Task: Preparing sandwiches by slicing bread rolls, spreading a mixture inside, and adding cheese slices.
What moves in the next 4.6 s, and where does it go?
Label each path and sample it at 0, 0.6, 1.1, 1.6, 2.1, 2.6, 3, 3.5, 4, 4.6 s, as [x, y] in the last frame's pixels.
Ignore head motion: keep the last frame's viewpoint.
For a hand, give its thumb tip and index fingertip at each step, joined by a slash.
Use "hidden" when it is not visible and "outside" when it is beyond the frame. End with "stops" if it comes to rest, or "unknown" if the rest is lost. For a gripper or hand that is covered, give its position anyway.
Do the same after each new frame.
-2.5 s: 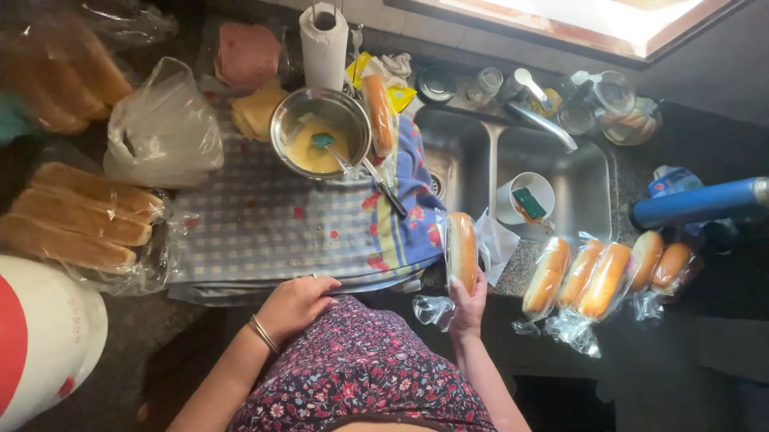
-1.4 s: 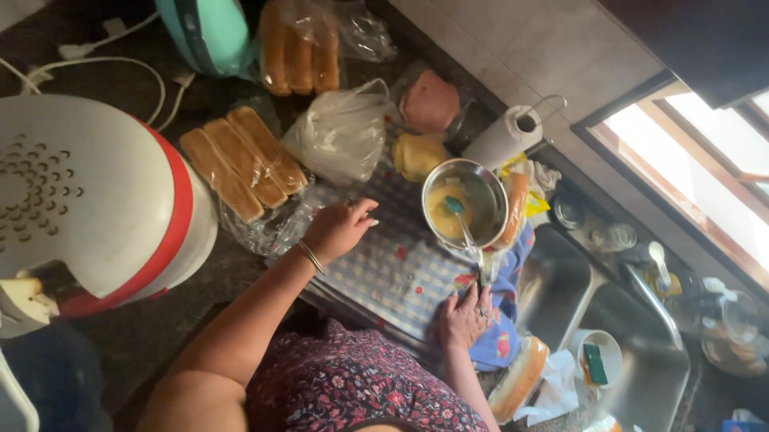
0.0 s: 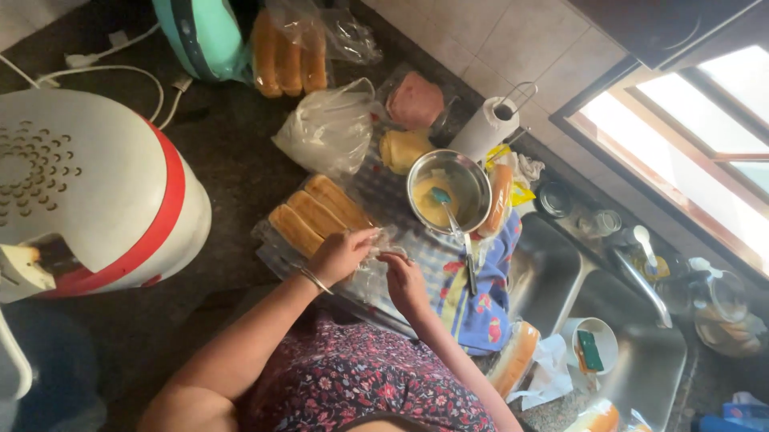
clear plastic bread bag: [330, 230] [344, 237] [348, 238] [333, 220] [247, 153] [229, 118] stops
long bread roll: [340, 205] [349, 213] [354, 215] [351, 209] [402, 197] [380, 232] [377, 245] [385, 247] [399, 268] [422, 256]
long bread roll: [320, 220] [335, 234] [344, 242] [344, 238] [384, 224] [357, 239] [355, 247] [356, 249] [329, 273] [378, 250]
long bread roll: [299, 234] [323, 256] [335, 269] [338, 266] [371, 250] [333, 245] [332, 249] [331, 252] [303, 262] [351, 248]
left hand: [371, 246]/[381, 231] [319, 208]/[297, 213] [311, 219]/[305, 220] [273, 182]/[270, 198] [210, 142]/[220, 157] [283, 213]/[260, 208] [357, 241]/[324, 242] [356, 243]/[346, 232] [327, 271]/[324, 250] [371, 245]/[356, 229]
right hand: [389, 268]/[377, 255] [369, 254]/[376, 253] [373, 242]/[374, 240] [375, 238]/[391, 214] [422, 233]/[442, 216] [342, 285]/[341, 257] [373, 241]/[387, 240] [383, 236]/[375, 238] [393, 264]/[390, 251] [371, 234]/[377, 225]

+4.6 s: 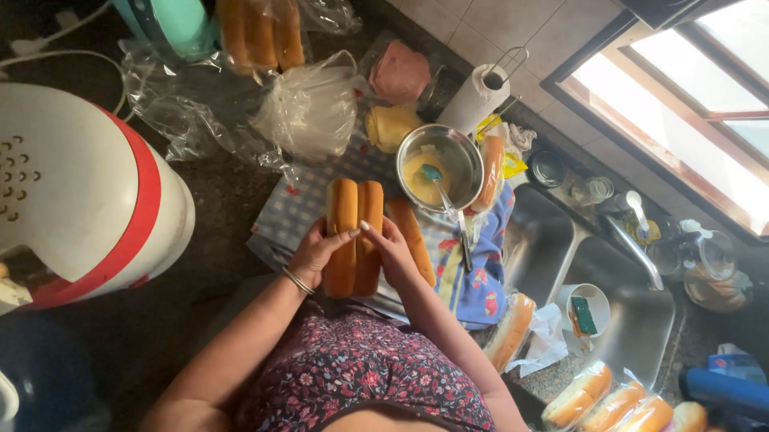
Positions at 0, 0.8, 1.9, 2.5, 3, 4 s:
long bread roll: [369, 238] [377, 243] [374, 210] [357, 224] [356, 216] [325, 217]
long bread roll: [341, 238] [346, 243] [308, 226] [284, 218] stops
black-handled knife: [464, 240] [464, 240] [464, 240] [464, 240] [462, 238] [431, 259]
left hand: [361, 234]/[345, 217] [345, 227]/[345, 215] [330, 219]/[307, 218] [293, 227]/[257, 203] [376, 257]/[367, 223] [411, 242]/[393, 236]
right hand: [361, 222]/[366, 211] [381, 229]/[375, 210] [362, 231]/[371, 219] [377, 257]/[382, 235] [456, 250]/[470, 237] [397, 285]/[417, 274]

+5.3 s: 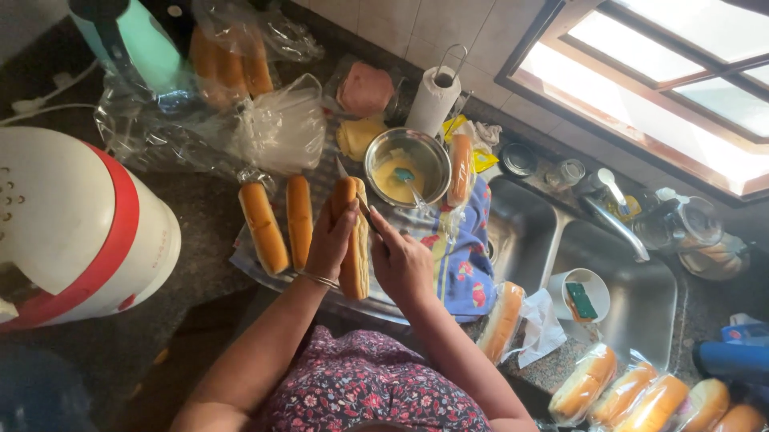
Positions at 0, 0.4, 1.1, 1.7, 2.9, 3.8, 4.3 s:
long bread roll: [351, 238] [347, 229] [336, 213] [335, 205] [318, 180] [359, 223] [342, 221]
black-handled knife: [363, 206] [360, 225] [358, 248] [361, 254] [345, 233] [403, 228] [403, 228]
left hand: [361, 201]/[344, 192] [350, 189]/[347, 191] [334, 173]/[330, 180] [357, 194]/[333, 190] [322, 163]/[305, 161] [354, 217]/[357, 204] [324, 212]/[345, 201]
right hand: [373, 237]/[369, 214] [367, 241]/[359, 219] [374, 277]/[365, 258] [375, 275]/[366, 253] [355, 260]/[348, 240] [371, 229]/[374, 219] [395, 209]/[402, 201]

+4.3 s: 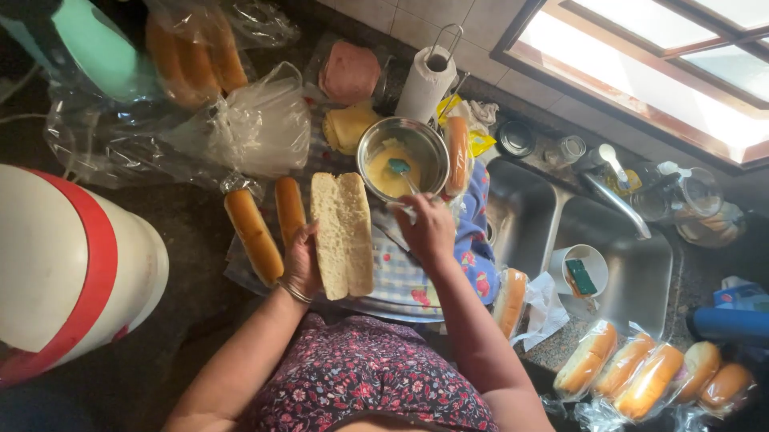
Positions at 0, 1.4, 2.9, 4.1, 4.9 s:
long bread roll: [342, 235] [351, 215] [350, 203] [349, 196] [327, 202]
teal spatula with clear handle: [408, 180] [420, 182] [398, 244] [365, 226] [397, 183]
left hand: [320, 223]/[341, 206] [333, 180]/[349, 181] [336, 169]/[354, 170] [318, 163]/[341, 163] [302, 168]/[308, 168]
right hand: [394, 207]/[400, 198] [432, 193]/[434, 190] [434, 243]/[419, 243] [389, 254]/[379, 238] [413, 189]/[415, 184]

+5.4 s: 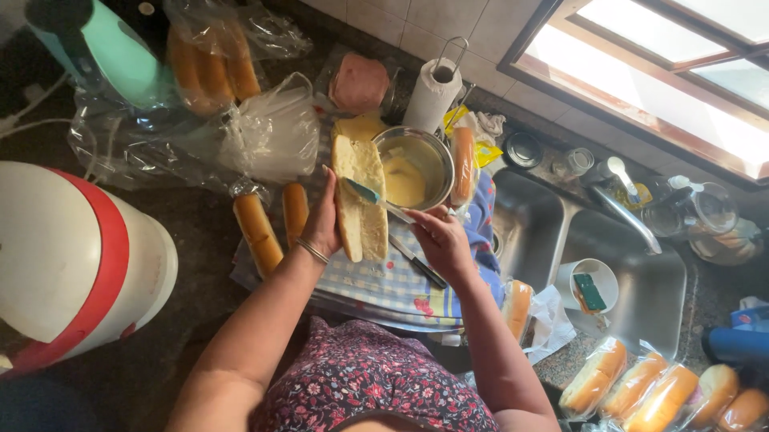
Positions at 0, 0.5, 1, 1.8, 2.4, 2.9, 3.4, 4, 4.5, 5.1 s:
long bread roll: [361, 198] [341, 193] [358, 221] [354, 257] [355, 248] [362, 257] [425, 269] [417, 270] stops
long bread roll: [296, 222] [296, 222] [296, 222] [296, 222] [296, 222] [296, 222] [296, 222] [314, 242] [340, 267] [328, 277]
black-handled knife: [415, 260] [415, 260] [415, 260] [415, 260] [415, 260] [416, 261] [478, 290] [415, 299] [373, 250] [347, 245]
teal spatula with clear handle: [384, 204] [399, 259] [377, 204] [433, 223] [412, 196] stops
left hand: [335, 160]/[358, 166] [306, 155]/[332, 157] [338, 173]/[369, 174] [333, 222]/[347, 232] [346, 223]/[357, 231] [345, 227]/[367, 235] [405, 242]/[402, 242] [322, 228]/[296, 218] [364, 231]/[346, 209] [359, 219]/[347, 202]
right hand: [412, 224]/[408, 209] [426, 286]/[421, 273] [406, 232]/[399, 216] [452, 248]/[451, 234] [429, 256]/[439, 243] [417, 284]/[426, 272] [477, 309]/[478, 299] [430, 310]/[424, 295] [394, 265]/[389, 238] [378, 255]/[366, 229]

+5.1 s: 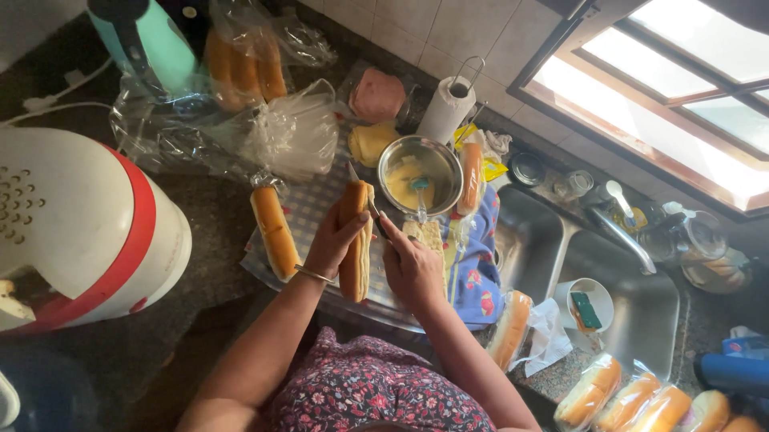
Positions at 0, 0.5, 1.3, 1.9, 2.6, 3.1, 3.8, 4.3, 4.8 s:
long bread roll: [356, 240] [353, 225] [356, 211] [343, 193] [320, 179] [337, 194] [353, 224] [360, 236] [353, 218]
black-handled knife: [375, 211] [374, 230] [375, 233] [372, 247] [375, 264] [372, 260] [457, 277] [454, 267] hidden
left hand: [374, 209]/[362, 196] [364, 185]/[360, 181] [365, 176]/[355, 166] [357, 178]/[337, 171] [322, 159]/[312, 161] [335, 172]/[330, 176] [356, 208]/[345, 206] [350, 220]/[356, 218] [338, 200]/[353, 198]
right hand: [389, 246]/[380, 219] [387, 265]/[377, 237] [385, 259]/[375, 231] [385, 267]/[371, 241] [390, 286]/[375, 263] [381, 283]/[371, 260] [460, 295]/[460, 278] [379, 244]/[380, 236] [410, 232]/[439, 194]

